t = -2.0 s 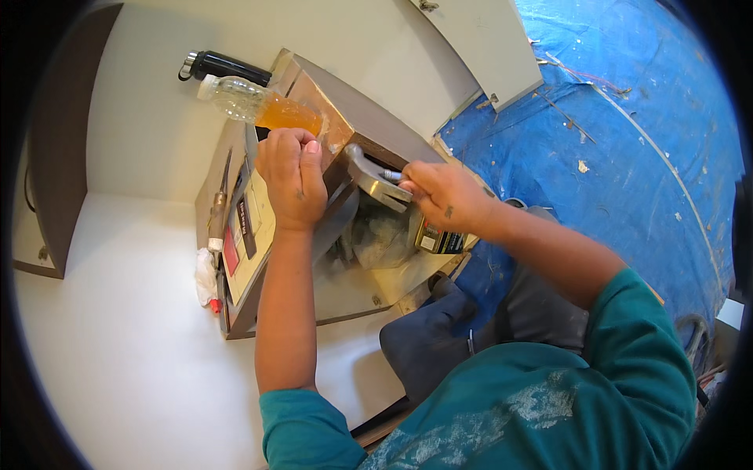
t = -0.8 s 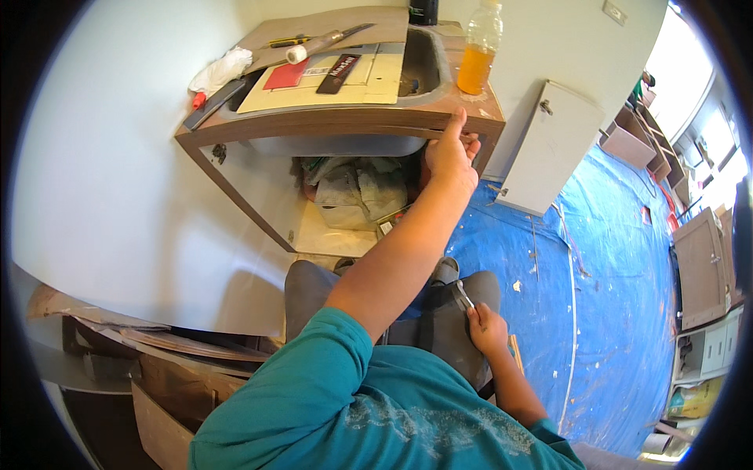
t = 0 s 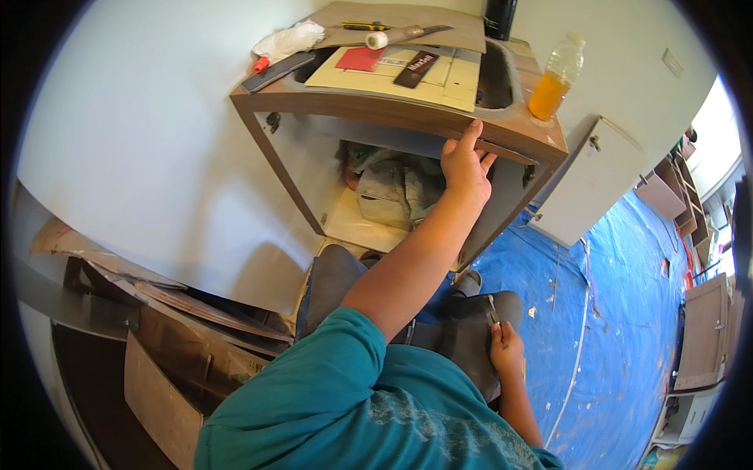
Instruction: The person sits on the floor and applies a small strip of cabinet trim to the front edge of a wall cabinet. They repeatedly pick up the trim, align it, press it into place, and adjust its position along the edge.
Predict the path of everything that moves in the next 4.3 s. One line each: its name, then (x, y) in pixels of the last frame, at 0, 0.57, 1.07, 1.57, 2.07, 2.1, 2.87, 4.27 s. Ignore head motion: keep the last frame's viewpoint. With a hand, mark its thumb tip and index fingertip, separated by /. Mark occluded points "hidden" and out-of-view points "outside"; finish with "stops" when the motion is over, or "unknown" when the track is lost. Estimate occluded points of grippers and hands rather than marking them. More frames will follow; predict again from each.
left hand: (476, 119)/(471, 124) (416, 102)/(416, 113) (433, 117)/(436, 120) (466, 131)/(464, 133) (484, 138)/(480, 139) (487, 138)/(483, 139) (528, 175)/(528, 186) (555, 148)/(561, 145)

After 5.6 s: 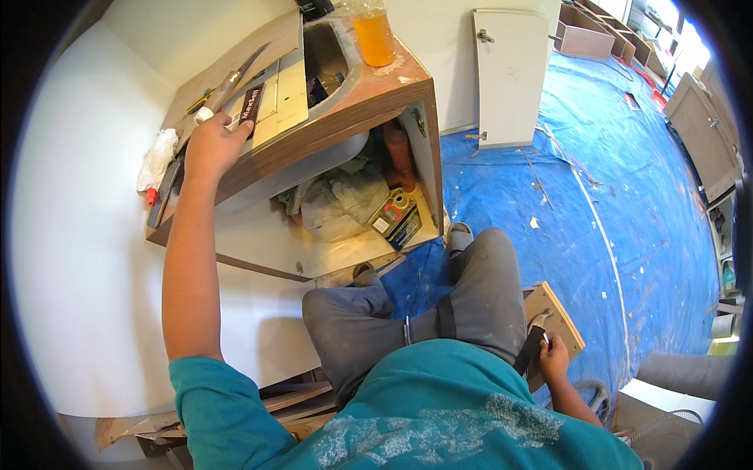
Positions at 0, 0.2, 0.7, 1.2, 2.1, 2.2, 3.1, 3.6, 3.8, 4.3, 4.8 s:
claw hammer: (542, 334) (544, 332) (541, 334) (545, 319) (548, 310) stops
dark MaxSell sharpening stone: (249, 108) (250, 108) (250, 105) (244, 103) (393, 87) (393, 87) (397, 93) (400, 93) (403, 91) stops
left hand: (250, 126)/(228, 124) (254, 125)/(232, 124) (248, 120)/(234, 115) (254, 112)/(238, 107) (382, 102)/(399, 75) (381, 101)/(398, 75) (388, 106)/(404, 81) (396, 110)/(408, 85) (397, 107)/(408, 83) (398, 105)/(409, 81) (401, 102)/(408, 79)
right hand: (543, 343)/(548, 344) (545, 344)/(550, 343) (543, 344)/(551, 342) (553, 308)/(561, 300) (470, 256)/(475, 244) (470, 256)/(475, 244) (468, 256)/(473, 245) stops

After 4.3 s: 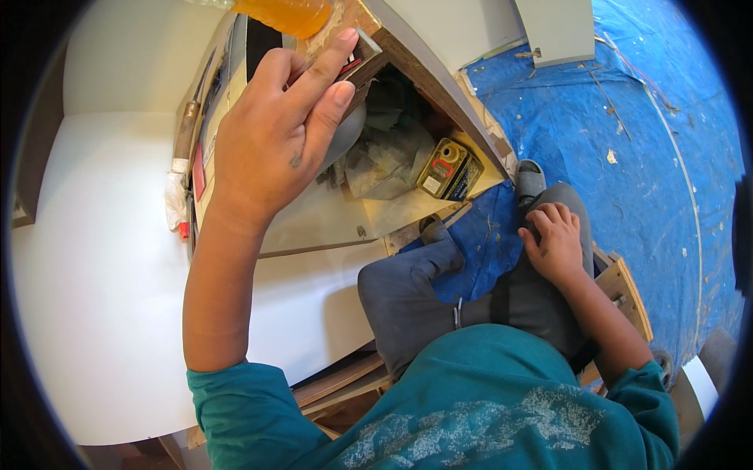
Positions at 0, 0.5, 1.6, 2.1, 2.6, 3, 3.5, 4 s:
left hand: (348, 89)/(355, 42) (352, 83)/(355, 39) (349, 87)/(355, 38) (354, 80)/(357, 31) (351, 74)/(357, 27) (342, 85)/(353, 35) stops

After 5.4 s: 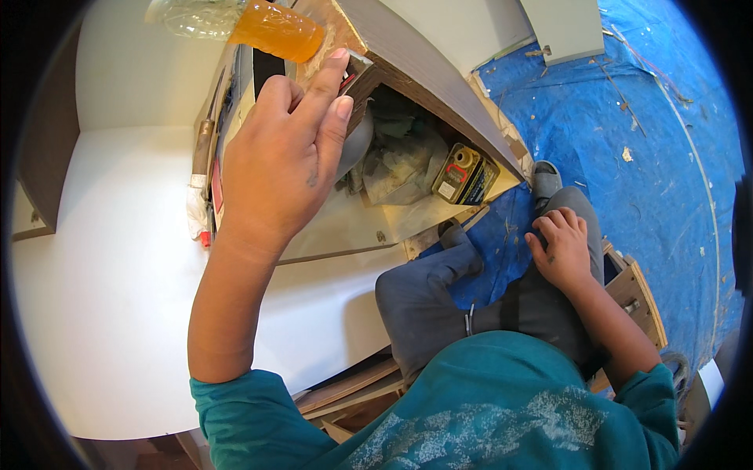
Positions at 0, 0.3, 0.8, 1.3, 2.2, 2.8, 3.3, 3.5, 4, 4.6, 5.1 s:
dark MaxSell sharpening stone: (347, 80) (351, 67) (343, 78) (350, 80) (352, 66) (394, 240) (385, 292) (388, 293) (383, 306) (394, 304) (398, 303)
left hand: (346, 107)/(346, 61) (350, 95)/(349, 49) (333, 102)/(345, 51) (352, 102)/(352, 55) (357, 86)/(351, 45) (399, 257)/(393, 222) (388, 304)/(384, 279) (395, 304)/(390, 280) (389, 315)/(385, 295) (399, 312)/(397, 292) (400, 312)/(400, 291)
right hand: (532, 237)/(540, 228) (532, 237)/(539, 229) (536, 235)/(543, 226) (534, 235)/(543, 226) (535, 235)/(543, 227) (461, 112)/(466, 103) (404, 29)/(423, 25) (409, 21)/(431, 11) outside (431, 25)/(427, 12) (429, 56)/(424, 22)

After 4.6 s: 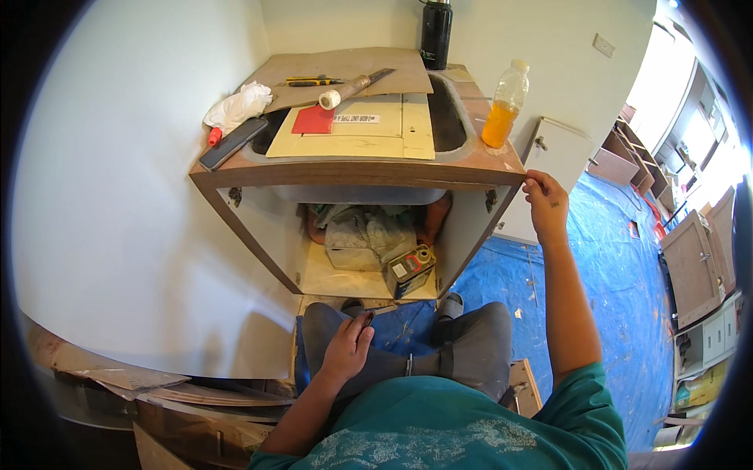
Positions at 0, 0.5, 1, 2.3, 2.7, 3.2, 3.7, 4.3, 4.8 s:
dark MaxSell sharpening stone: (365, 322) (366, 323) (373, 322) (373, 327) (380, 328) (453, 295) (542, 228) (529, 196) (526, 194)
left hand: (371, 329)/(368, 314) (371, 330)/(368, 316) (377, 330)/(373, 315) (378, 336)/(374, 321) (385, 337)/(381, 319) (461, 278)/(452, 286) (541, 216)/(534, 210) (524, 187)/(512, 188) (522, 186)/(512, 189)
right hand: (530, 181)/(527, 174) (519, 191)/(521, 176) (523, 175)/(521, 174) (526, 180)/(530, 181) (529, 178)/(533, 179) (458, 309)/(465, 277) (536, 230)/(545, 209) (523, 198)/(524, 190) (520, 197)/(523, 192)

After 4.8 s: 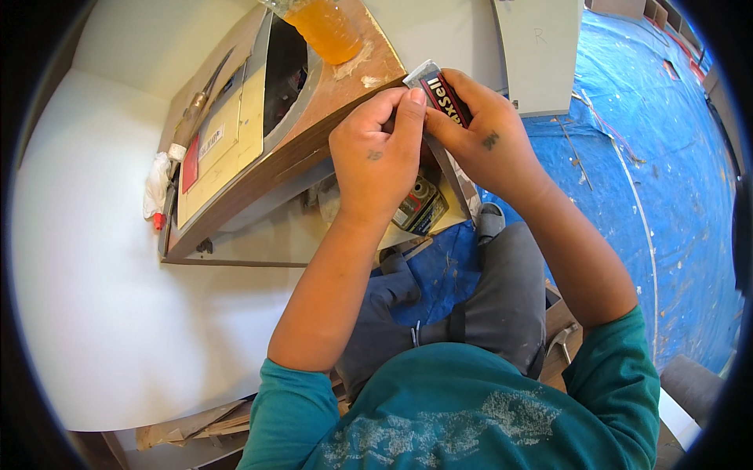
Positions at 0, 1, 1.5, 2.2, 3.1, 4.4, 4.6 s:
dark MaxSell sharpening stone: (442, 98) (470, 106) (467, 229) (447, 242) (577, 277) (215, 142) (219, 124)
left hand: (419, 92)/(417, 100) (415, 95)/(408, 91) (388, 75)/(397, 68) (354, 67)/(360, 58) (398, 118)/(405, 64) (230, 163)/(208, 146) (229, 144)/(214, 130)
right hand: (425, 112)/(440, 95) (449, 93)/(455, 109) (456, 224)/(453, 228) (436, 248)/(438, 253) (600, 255)/(577, 246) (482, 288)/(490, 266) (484, 287)/(492, 266)

